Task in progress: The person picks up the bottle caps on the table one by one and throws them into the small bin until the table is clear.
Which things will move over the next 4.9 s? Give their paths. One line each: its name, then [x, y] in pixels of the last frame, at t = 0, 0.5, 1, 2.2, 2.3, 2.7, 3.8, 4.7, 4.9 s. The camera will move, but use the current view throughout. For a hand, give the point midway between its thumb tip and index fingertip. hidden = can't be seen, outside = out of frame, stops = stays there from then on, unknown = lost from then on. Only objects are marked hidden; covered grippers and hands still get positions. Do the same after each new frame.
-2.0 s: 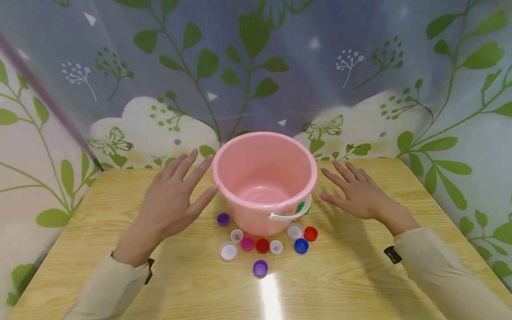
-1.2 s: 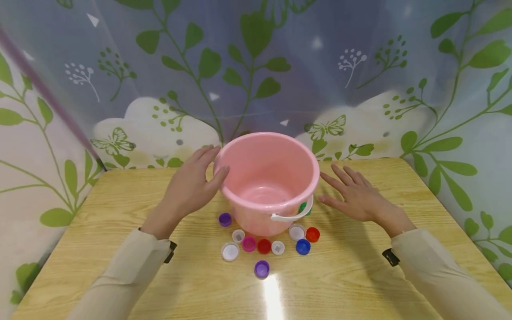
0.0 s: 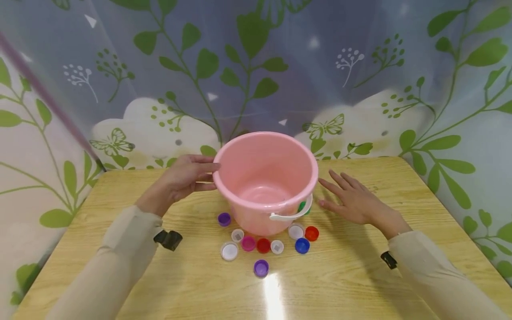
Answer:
green bottle cap: [304, 208] [304, 208] [303, 206] [336, 163] [336, 153] [295, 139] [266, 174] [267, 181] [267, 181]
right hand: [317, 188] [306, 196] [299, 206] [328, 165] [328, 156] [292, 144] [263, 178] [265, 183] [266, 184]

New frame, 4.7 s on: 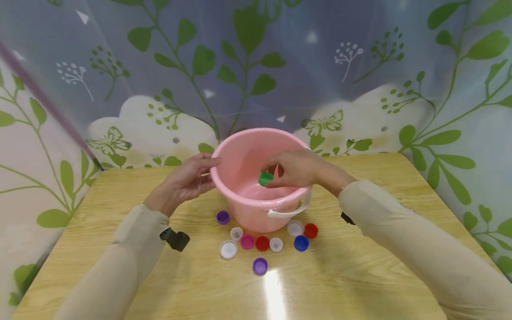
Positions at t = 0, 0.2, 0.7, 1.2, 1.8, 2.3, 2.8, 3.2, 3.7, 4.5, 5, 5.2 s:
green bottle cap: [266, 179] [266, 178] [258, 197] stops
red bottle cap: [310, 230] [310, 230] [310, 230] [310, 230] [310, 230] [311, 229] [311, 230] [322, 209] [336, 141] [265, 147] [269, 162] [271, 166]
right hand: [264, 181] [265, 182] [263, 157] [302, 169] [306, 225] [304, 229] [305, 230] [316, 210] [329, 145] [261, 152] [265, 167] [268, 171]

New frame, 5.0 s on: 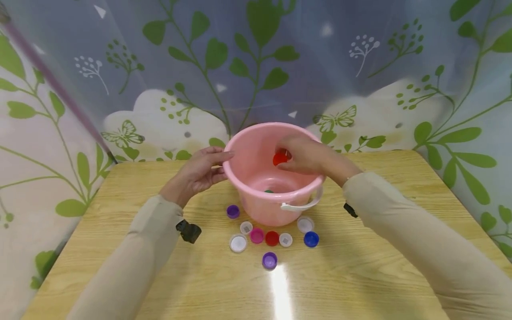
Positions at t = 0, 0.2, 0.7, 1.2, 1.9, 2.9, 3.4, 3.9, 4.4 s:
red bottle cap: [281, 157] [282, 162] [284, 166] [266, 181] stops
blue bottle cap: [311, 239] [311, 239] [311, 239] [311, 239] [311, 239] [311, 239] [311, 239] [313, 241] [321, 235]
right hand: [276, 163] [279, 167] [282, 171] [276, 162] [311, 142] [314, 225] [307, 237] [307, 241] [316, 234]

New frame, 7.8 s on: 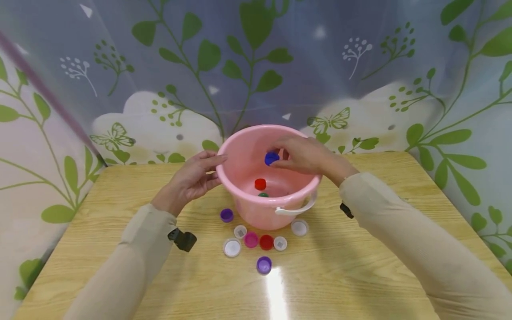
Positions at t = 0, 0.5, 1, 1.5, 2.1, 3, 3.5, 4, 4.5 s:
blue bottle cap: [271, 159] [278, 193] hidden hidden hidden hidden hidden hidden hidden
white bottle cap: [299, 228] [299, 228] [299, 228] [299, 228] [300, 228] [303, 229] [328, 205] [348, 161] [325, 137]
right hand: [268, 162] [279, 136] [323, 138] [318, 192] [293, 221] [295, 223] [322, 202] [341, 161] [320, 140]

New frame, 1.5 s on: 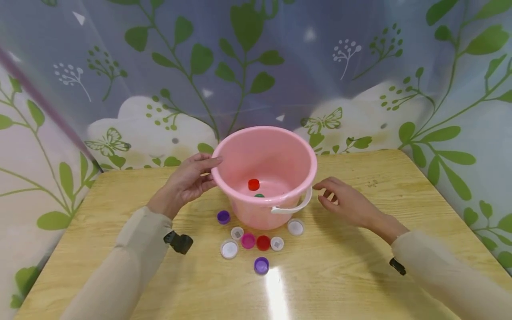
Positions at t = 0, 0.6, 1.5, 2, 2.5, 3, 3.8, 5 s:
white bottle cap: [295, 227] [296, 227] [299, 229] [322, 204] [340, 160] [317, 137] [281, 144] [282, 157]
right hand: [313, 191] [289, 221] [291, 223] [317, 201] [334, 161] [312, 140] [278, 148] [277, 158]

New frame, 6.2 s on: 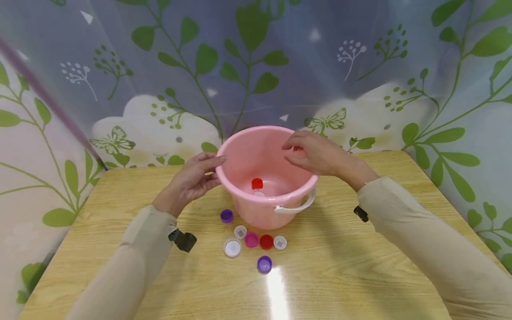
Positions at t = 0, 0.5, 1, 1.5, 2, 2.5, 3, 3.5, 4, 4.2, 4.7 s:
right hand: [282, 155] [286, 147] [298, 141] [306, 139] [306, 147] stops

